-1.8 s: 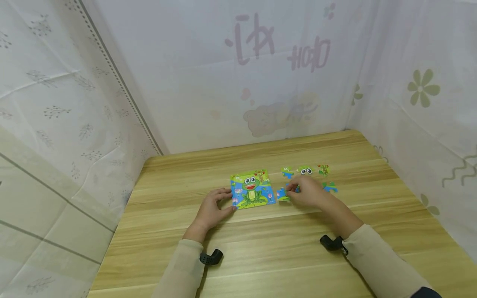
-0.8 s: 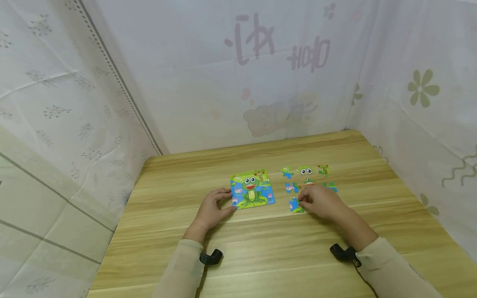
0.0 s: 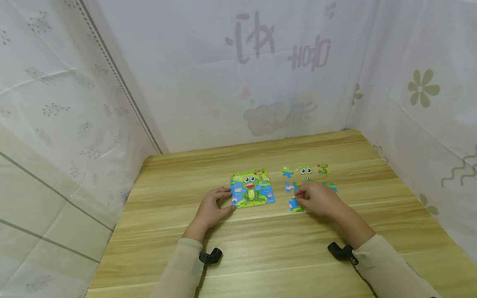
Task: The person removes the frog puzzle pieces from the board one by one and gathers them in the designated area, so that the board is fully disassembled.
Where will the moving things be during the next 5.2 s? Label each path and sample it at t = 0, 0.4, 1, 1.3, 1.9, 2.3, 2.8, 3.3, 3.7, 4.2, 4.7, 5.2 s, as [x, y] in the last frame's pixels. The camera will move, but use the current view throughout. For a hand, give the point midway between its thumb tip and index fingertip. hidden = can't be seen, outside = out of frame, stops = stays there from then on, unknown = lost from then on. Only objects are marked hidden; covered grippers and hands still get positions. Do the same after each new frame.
frog belly puzzle piece: [251, 196] [251, 196] [251, 196] [251, 196] [251, 196] [251, 197] [251, 196] [252, 195] [252, 194] [253, 194] [259, 189] [269, 188]
right hand: [292, 201] [276, 197] [259, 197] [251, 197] [249, 198] [249, 198] [250, 198] [251, 195] [252, 194] [254, 195] [261, 193] [272, 191]

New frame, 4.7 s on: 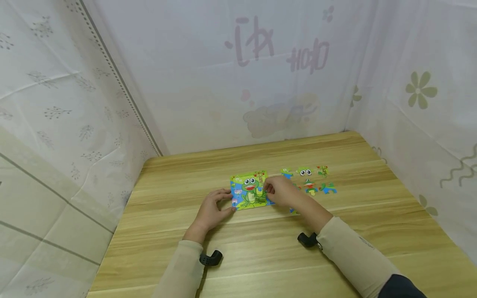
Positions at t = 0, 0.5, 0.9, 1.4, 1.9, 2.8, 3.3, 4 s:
frog belly puzzle piece: [259, 191] [269, 189] [282, 191] [298, 197] [313, 202] [316, 206] [316, 206] [320, 206]
right hand: [261, 195] [272, 192] [285, 194] [303, 199] [318, 205] [322, 208] [322, 208] [307, 198]

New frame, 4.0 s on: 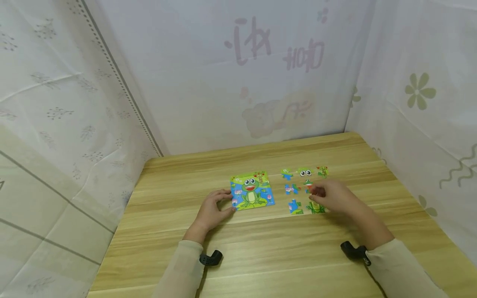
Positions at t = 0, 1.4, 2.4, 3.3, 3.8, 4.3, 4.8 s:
blue corner puzzle piece with pink lotus: [267, 199] [267, 199] [266, 197] [267, 197] [267, 195] [273, 195] [291, 195]
right hand: [306, 198] [261, 199] [261, 200] [262, 196] [263, 193] [272, 191] [290, 191]

